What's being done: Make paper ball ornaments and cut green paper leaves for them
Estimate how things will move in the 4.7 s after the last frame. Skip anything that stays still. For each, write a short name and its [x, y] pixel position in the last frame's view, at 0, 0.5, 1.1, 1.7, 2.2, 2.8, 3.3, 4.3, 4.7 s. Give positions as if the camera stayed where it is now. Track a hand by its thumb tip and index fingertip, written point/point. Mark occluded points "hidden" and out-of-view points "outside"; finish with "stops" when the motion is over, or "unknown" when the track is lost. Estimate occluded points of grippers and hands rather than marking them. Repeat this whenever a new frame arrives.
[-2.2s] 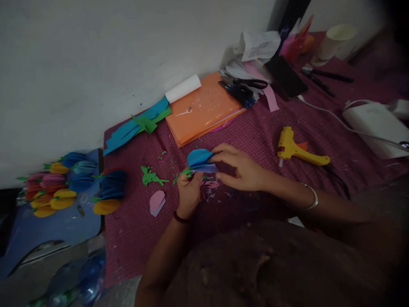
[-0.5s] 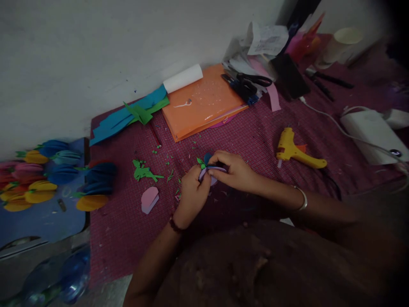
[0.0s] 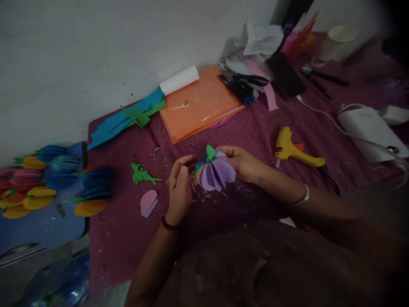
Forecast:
purple and blue paper ornament with green leaves: [214, 171] [212, 170] [208, 170] [212, 180] [212, 181] [208, 171] [199, 172] [203, 169] [199, 172]
left hand: [184, 167]/[193, 160] [194, 172]/[193, 158] [209, 176]/[208, 159] [205, 175]/[208, 167] [210, 174]/[210, 175] [213, 174]/[208, 169] [204, 173]/[200, 169] [209, 171]/[205, 166] [204, 177]/[202, 172]
right hand: [213, 162]/[216, 162] [214, 165]/[214, 165] [210, 171]/[209, 171] [211, 172]/[212, 172] [211, 171]/[211, 172] [210, 173]/[208, 167] [210, 175]/[213, 175] [212, 166]/[215, 169] [206, 177]/[203, 168]

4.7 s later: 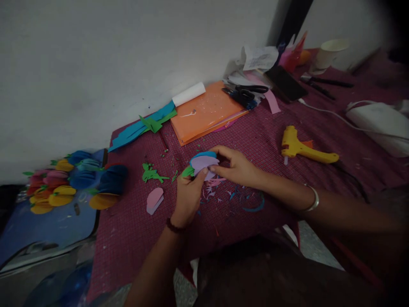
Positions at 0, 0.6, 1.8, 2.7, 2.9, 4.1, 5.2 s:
purple and blue paper ornament with green leaves: [203, 164] [205, 171] [209, 171] [220, 179] [219, 182] [209, 179] [203, 178]
yellow hot glue gun: [298, 148] [298, 148] [298, 148] [298, 148] [298, 148] [306, 179] [273, 179]
left hand: [208, 168]/[207, 165] [210, 173]/[206, 182] [211, 173]/[211, 170] [211, 186]/[213, 192] [213, 184]/[215, 188] [209, 182]/[208, 181] [203, 182]/[201, 179]
right hand: [210, 168]/[207, 160] [211, 171]/[211, 168] unknown

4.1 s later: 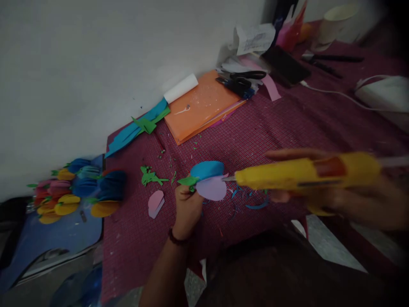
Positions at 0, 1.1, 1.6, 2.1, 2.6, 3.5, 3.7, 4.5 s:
purple and blue paper ornament with green leaves: [208, 180] [201, 180] [207, 181] [213, 183] [203, 175] [202, 170] [200, 171] [210, 174]
yellow hot glue gun: [313, 175] [276, 177] [277, 170] [264, 184] [275, 151] [286, 118] stops
left hand: [208, 183]/[207, 181] [201, 184]/[199, 180] [207, 188]/[201, 179] [212, 186]/[214, 182] [205, 180]/[203, 178] [202, 177]/[199, 175] [203, 177]/[201, 174] [216, 179]/[210, 180]
right hand: [309, 188]/[279, 163] [273, 194]/[254, 159] [270, 192]/[255, 151] [260, 201]/[239, 164] unknown

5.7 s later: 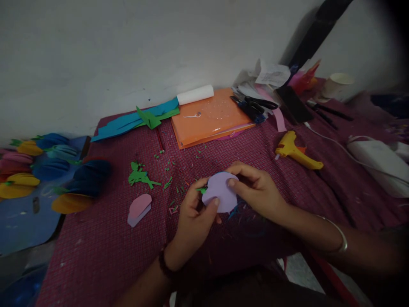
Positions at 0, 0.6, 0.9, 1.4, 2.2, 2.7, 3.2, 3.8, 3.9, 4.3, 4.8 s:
purple and blue paper ornament with green leaves: [220, 192] [215, 194] [217, 198] [217, 183] [217, 195] [221, 202] [219, 203] [211, 193] [213, 189] [211, 188] [206, 193]
left hand: [221, 199]/[211, 180] [213, 195]/[205, 175] [216, 199]/[208, 174] [215, 192]/[213, 191] [211, 195]/[212, 191] [203, 188]/[208, 193] [210, 188]/[207, 196] [197, 179]/[201, 186] [187, 177]/[202, 178] [210, 190]/[204, 184] [205, 192]/[198, 185]
right hand: [227, 181]/[225, 175] [220, 189]/[224, 191] [218, 191]/[222, 195] [220, 186]/[222, 188] [219, 195]/[227, 199] [220, 201]/[230, 204] [220, 200]/[231, 203] [222, 187]/[226, 191] [224, 186]/[231, 191] [224, 187]/[232, 193] [228, 174]/[240, 188]

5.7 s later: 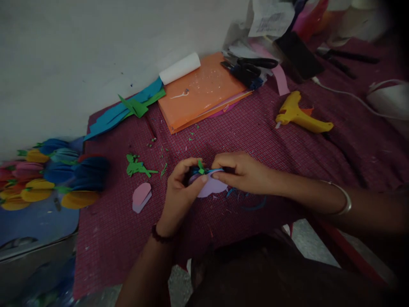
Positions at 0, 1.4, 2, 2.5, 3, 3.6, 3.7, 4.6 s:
purple and blue paper ornament with green leaves: [208, 182] [209, 178] [182, 180] [162, 202] [151, 207] [183, 206] [185, 205] [198, 198]
black-handled scissors: [253, 61] [253, 61] [253, 61] [247, 61] [247, 94] [246, 170] [247, 168] [259, 168]
left hand: [208, 177]/[202, 165] [207, 172]/[198, 166] [184, 175]/[174, 172] [150, 216]/[154, 221] [139, 215]/[142, 221] [169, 206]/[180, 217] [172, 205]/[181, 215] [179, 199]/[194, 207]
right hand: [212, 175]/[218, 179] [207, 168]/[214, 168] [266, 111]/[259, 110] [243, 67]/[254, 69] unknown

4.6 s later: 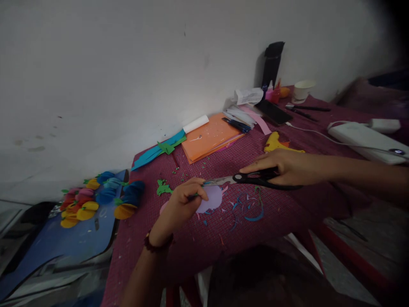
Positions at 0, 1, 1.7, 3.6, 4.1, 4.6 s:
purple and blue paper ornament with green leaves: [210, 197] [211, 193] [209, 191] [212, 189] [213, 188] [214, 184]
black-handled scissors: [248, 178] [252, 177] [253, 173] [255, 175] [256, 174] [251, 172]
left hand: [198, 198]/[207, 202] [201, 195]/[210, 202] [203, 192]/[212, 199] [207, 192]/[214, 198] [207, 191]/[215, 196] [207, 189]/[215, 195]
right hand: [263, 182]/[238, 176] [267, 180]/[243, 178] [268, 178]/[244, 175] [266, 182]/[244, 179] [267, 183]/[246, 181] [262, 183]/[243, 177]

